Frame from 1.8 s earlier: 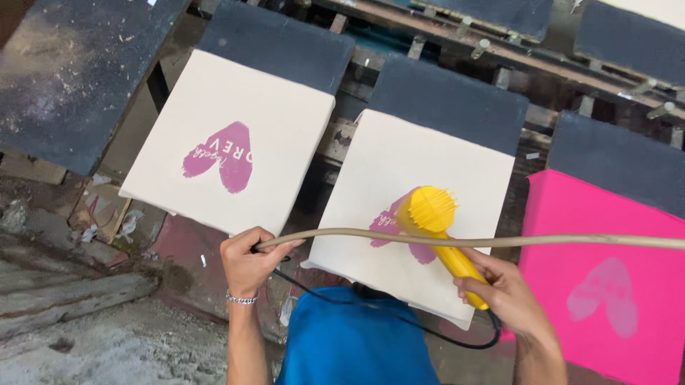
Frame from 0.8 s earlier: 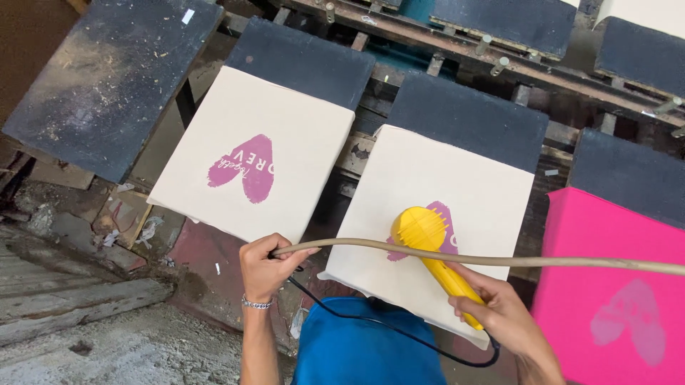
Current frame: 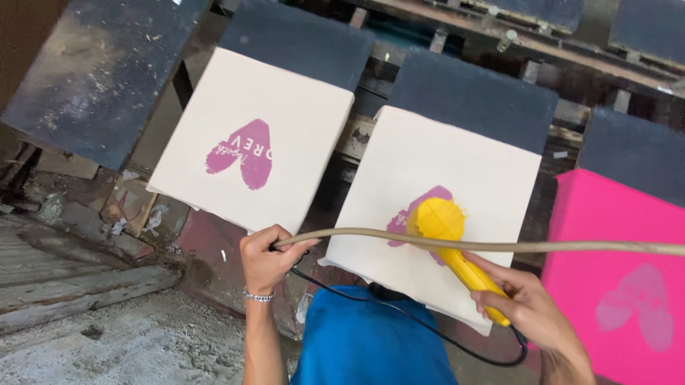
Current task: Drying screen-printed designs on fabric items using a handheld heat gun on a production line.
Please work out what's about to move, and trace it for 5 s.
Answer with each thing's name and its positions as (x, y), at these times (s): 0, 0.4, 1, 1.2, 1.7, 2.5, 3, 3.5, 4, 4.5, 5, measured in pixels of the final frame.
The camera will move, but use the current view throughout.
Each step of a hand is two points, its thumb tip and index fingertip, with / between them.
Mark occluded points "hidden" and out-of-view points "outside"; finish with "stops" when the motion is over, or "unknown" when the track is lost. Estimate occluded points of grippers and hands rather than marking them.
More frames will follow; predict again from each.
yellow heat gun: (446, 238) (464, 231) (471, 219) (454, 216) (473, 215) (477, 203) (493, 183) (505, 209) (502, 219) (497, 267) (483, 179)
thick beige power cable: (476, 246) (476, 239) (485, 247) (488, 252) (488, 251) (496, 251) (502, 251) (502, 251) (502, 254) (501, 257) (501, 289)
left hand: (316, 240)/(288, 254) (323, 239)/(295, 251) (318, 243)/(289, 257) (317, 243)/(290, 257) (312, 242)/(289, 256) (313, 244)/(290, 259) (314, 244)/(290, 261) (316, 247)/(290, 262) (318, 249)/(288, 264) (319, 252)/(289, 267) (316, 273)/(289, 287)
right hand: (472, 292)/(462, 250) (487, 283)/(481, 244) (492, 277)/(482, 249) (478, 269)/(477, 231) (494, 273)/(493, 233) (502, 253)/(503, 217) (502, 239)/(512, 206) (518, 267)/(518, 236) (516, 280)/(515, 243) (526, 326)/(519, 285) (509, 230)/(508, 195)

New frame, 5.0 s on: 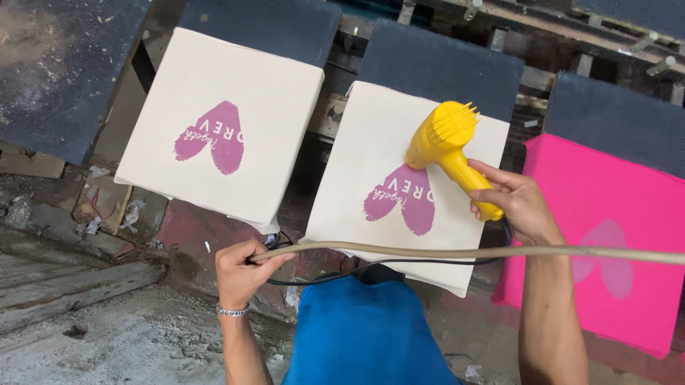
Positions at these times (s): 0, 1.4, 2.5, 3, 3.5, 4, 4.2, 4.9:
yellow heat gun: (448, 150) (214, 173) (199, 150) (213, 166) (207, 168) (203, 155) (195, 141) (162, 142)
thick beige power cable: (467, 253) (155, 269) (37, 50) (80, 30) (91, 31) (66, 39) (76, 44) (50, 53)
left hand: (289, 252)/(263, 268) (10, 266)/outside outside outside outside outside outside outside
right hand: (474, 197)/(472, 164) (227, 234)/(228, 183) (190, 208)/(210, 167) (192, 226)/(218, 187) (185, 228)/(213, 191) (183, 217)/(205, 178) (178, 201)/(198, 164) (153, 204)/(166, 162)

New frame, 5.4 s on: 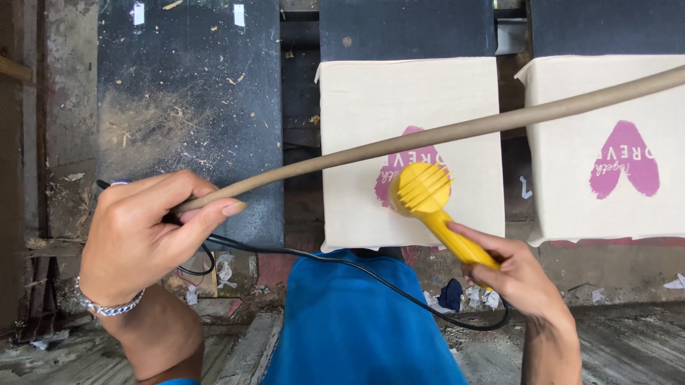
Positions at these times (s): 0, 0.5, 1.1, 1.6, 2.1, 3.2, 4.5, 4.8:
yellow heat gun: (429, 203) (420, 183) (433, 178) (438, 144) (440, 141) (460, 144) (475, 209) (479, 179)
thick beige power cable: (425, 138) (427, 134) (451, 123) (467, 125) (480, 112) (473, 114) (423, 118) (427, 122)
left hand: (235, 208)/(211, 211) (236, 205)/(211, 210) (236, 203)/(216, 207) (242, 201)/(221, 204) (236, 196)/(209, 208) (238, 196)/(210, 207) (243, 190)/(225, 198) (245, 192)/(224, 202)
right hand: (468, 270)/(450, 223) (456, 245)/(441, 201) (469, 238)/(451, 196) (461, 212)/(456, 161) (465, 200)/(461, 154) (482, 204)/(479, 161) (506, 275)/(503, 227) (502, 242)/(501, 196)

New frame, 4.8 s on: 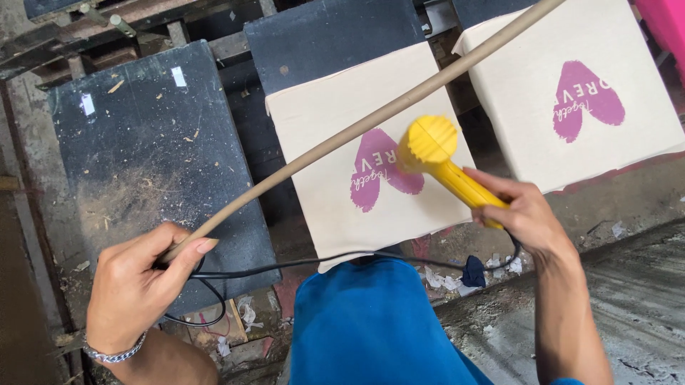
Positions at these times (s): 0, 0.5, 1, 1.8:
yellow heat gun: (439, 160) (457, 162) (385, 96) (452, 147)
thick beige power cable: (362, 126) (368, 126) (399, 113) (339, 92)
left hand: (207, 244)/(192, 259) (205, 245)/(189, 262) (199, 259)/(174, 284) (63, 340)/(31, 376)
right hand: (477, 214)/(465, 170) (493, 216)/(484, 171) (428, 147)/(409, 107) (467, 227)/(470, 168)

